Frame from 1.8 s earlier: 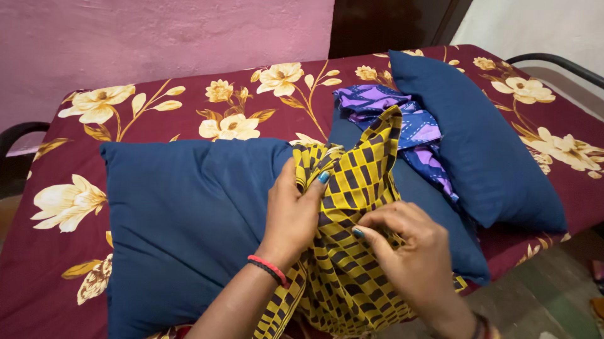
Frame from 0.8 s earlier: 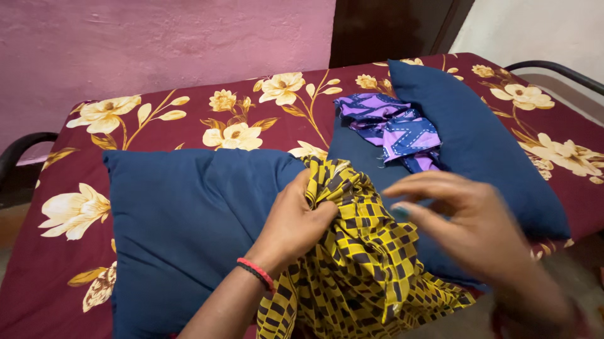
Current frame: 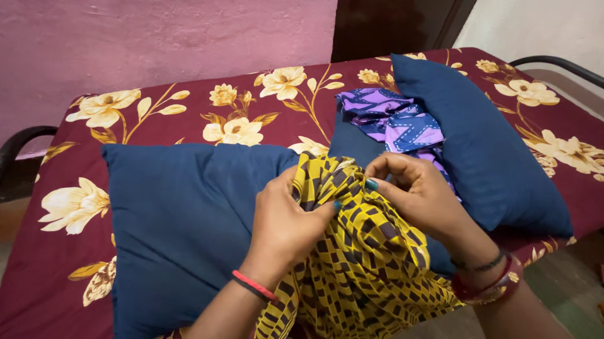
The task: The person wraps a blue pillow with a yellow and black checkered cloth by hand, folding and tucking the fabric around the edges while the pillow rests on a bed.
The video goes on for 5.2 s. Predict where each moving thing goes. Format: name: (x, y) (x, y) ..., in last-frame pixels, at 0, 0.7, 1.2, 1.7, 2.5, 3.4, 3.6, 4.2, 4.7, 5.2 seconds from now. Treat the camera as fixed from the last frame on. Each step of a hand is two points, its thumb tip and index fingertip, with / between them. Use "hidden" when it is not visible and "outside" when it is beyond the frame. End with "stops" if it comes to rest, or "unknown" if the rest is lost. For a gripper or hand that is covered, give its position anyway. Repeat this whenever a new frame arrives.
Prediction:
left hand: (326, 201)/(324, 176) (343, 208)/(336, 175) (316, 199)/(306, 177) (335, 216)/(324, 183) (335, 208)/(329, 184) (350, 197)/(337, 177) (352, 213)/(326, 182) (333, 213)/(320, 184) (345, 206)/(331, 180) (339, 195)/(335, 183)
right hand: (372, 185)/(368, 184) (362, 181)/(362, 181) (365, 181)/(360, 167) (350, 199)/(355, 184) (361, 182)/(361, 183) (387, 266)/(398, 264) (402, 252)/(399, 249) (372, 206)/(371, 201) (364, 183)/(361, 187) (362, 178)/(355, 182)

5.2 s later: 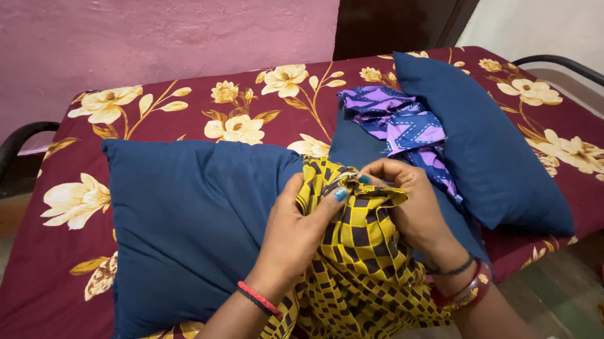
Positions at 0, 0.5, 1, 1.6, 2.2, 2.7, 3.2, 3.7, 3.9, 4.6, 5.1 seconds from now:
yellow and black checkered pillow cover: (353, 256) (351, 256) (355, 259) (352, 258) (356, 265) (357, 259) (355, 258) (355, 259) (350, 249) (349, 244) (345, 246)
left hand: (342, 191)/(337, 180) (341, 206)/(329, 174) (348, 220)/(322, 172) (334, 226)/(330, 179) (364, 240)/(346, 183) (350, 229)/(342, 174) (361, 209)/(347, 176) (357, 199)/(347, 173) (352, 192)/(343, 165) (353, 189)/(336, 156) (348, 173)/(338, 155)
right hand: (365, 176)/(358, 180) (389, 242)/(399, 236) (418, 204)/(413, 198) (364, 187)/(363, 187) (365, 187)/(367, 193) (419, 205)/(419, 202) (406, 239)/(402, 243) (389, 198)/(387, 190) (401, 189)/(399, 175) (400, 178)/(399, 166) (386, 216)/(394, 215)

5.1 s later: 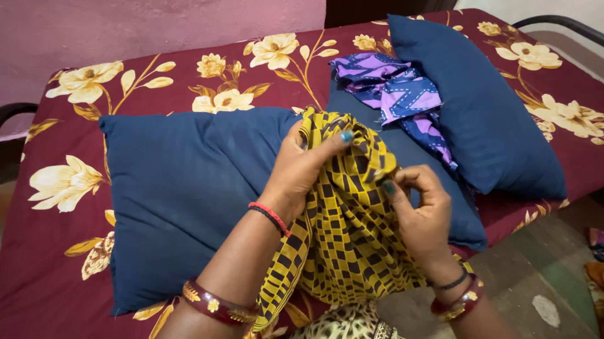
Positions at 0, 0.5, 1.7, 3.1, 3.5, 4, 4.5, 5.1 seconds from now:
yellow and black checkered pillow cover: (343, 213) (341, 215) (339, 227) (331, 180) (330, 175) (324, 174) (325, 176) (337, 160)
dark blue pillow: (191, 200) (189, 200) (176, 201) (171, 199) (171, 199) (173, 198) (172, 202) (178, 214)
left hand: (345, 138)/(335, 121) (339, 147)/(335, 125) (322, 131)/(304, 121) (248, 191)/(229, 164) (277, 213)/(245, 193) (232, 211)/(231, 202) (257, 227)/(239, 206) (274, 216)/(277, 195)
right hand: (385, 182)/(393, 181) (351, 183)/(365, 132) (368, 225)/(390, 192) (400, 176)/(415, 141) (402, 209)/(428, 176) (436, 221)/(445, 200) (420, 238)/(430, 218) (433, 196)/(431, 161)

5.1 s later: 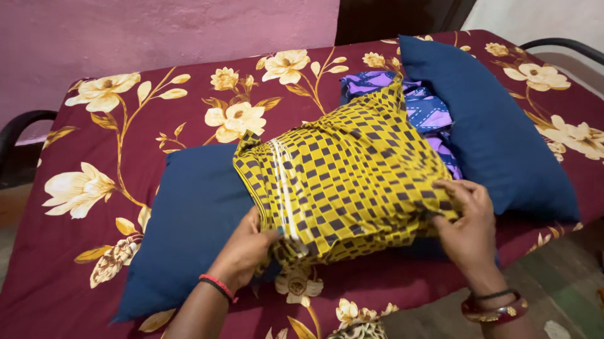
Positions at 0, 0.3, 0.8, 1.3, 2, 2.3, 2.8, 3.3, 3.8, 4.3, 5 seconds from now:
yellow and black checkered pillow cover: (344, 177) (343, 186) (332, 191) (339, 199) (324, 199) (324, 197) (324, 197) (319, 196) (314, 203) stops
dark blue pillow: (189, 226) (188, 229) (177, 228) (182, 224) (177, 217) stops
left hand: (280, 230)/(283, 208) (251, 255)/(264, 228) (236, 261)/(241, 254) (248, 248)/(249, 245) (344, 222)/(338, 227) (375, 245)/(362, 258) (381, 255)/(360, 246) (367, 252)/(361, 247) (367, 255)/(357, 255) (396, 279)/(378, 296) (375, 273)/(375, 275)
right hand: (439, 218)/(439, 183) (393, 263)/(391, 228) (329, 270)/(334, 263) (305, 291)/(309, 286) (437, 267)/(433, 274) (409, 275)/(422, 282) (364, 276)/(373, 277) (462, 251)/(459, 239) (425, 278)/(412, 272) (422, 286)/(420, 269) (406, 277)/(400, 267)

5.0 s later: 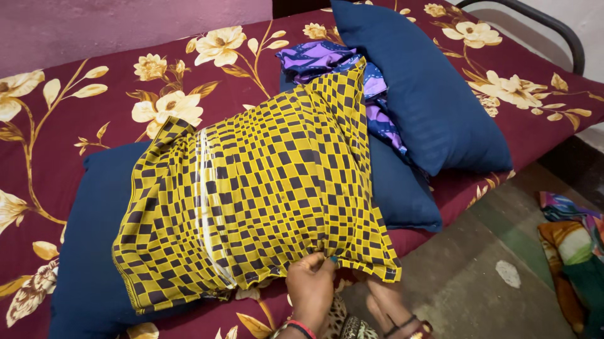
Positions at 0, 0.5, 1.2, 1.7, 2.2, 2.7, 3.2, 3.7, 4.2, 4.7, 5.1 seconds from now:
left hand: (330, 259)/(332, 261) (330, 259)/(331, 258) (323, 253)/(330, 241) (326, 258)/(334, 244) (341, 235)/(326, 244) (348, 224)/(346, 213) (340, 224)/(338, 221) (344, 234)/(345, 225) (345, 253)/(343, 224) (329, 252)/(348, 219) (339, 256)/(347, 220)
right hand: (364, 256)/(359, 246) (382, 238)/(369, 233) (370, 235)/(361, 227) (372, 228)/(361, 220) (370, 230)/(360, 221) (385, 236)/(370, 224) (357, 244)/(359, 230) (370, 259)/(366, 245) (350, 265)/(350, 257) (371, 252)/(363, 242) (363, 241)/(354, 235)

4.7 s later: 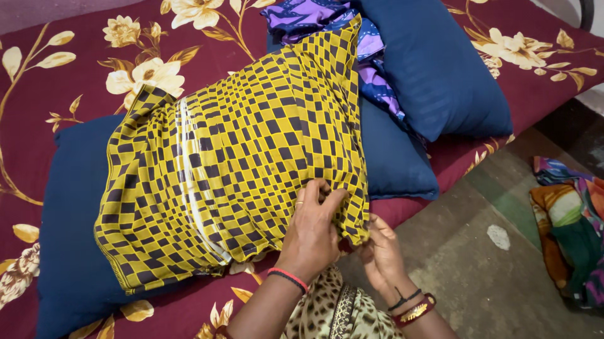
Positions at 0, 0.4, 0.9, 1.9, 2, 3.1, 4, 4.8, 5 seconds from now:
yellow and black checkered pillow cover: (245, 162) (242, 162) (243, 162) (241, 165) (240, 166) (243, 163) (246, 157) (221, 170) (221, 163)
dark blue pillow: (74, 217) (74, 217) (74, 217) (74, 217) (74, 217) (74, 217) (59, 231) outside outside
left hand: (324, 225)/(344, 191) (335, 229)/(343, 192) (333, 230)/(343, 192) (342, 217)/(342, 194) (341, 217)/(341, 195) (333, 219)/(338, 178) (173, 249)/(179, 212) (95, 220)/(102, 167) (98, 257)/(55, 248)
right hand: (368, 222)/(359, 213) (359, 212)/(349, 206) (366, 223)/(357, 216) (454, 173)/(428, 167) (430, 167)/(412, 161) (379, 206)/(380, 205) (338, 212)/(343, 186) (196, 215)/(188, 146) (202, 197)/(197, 141)

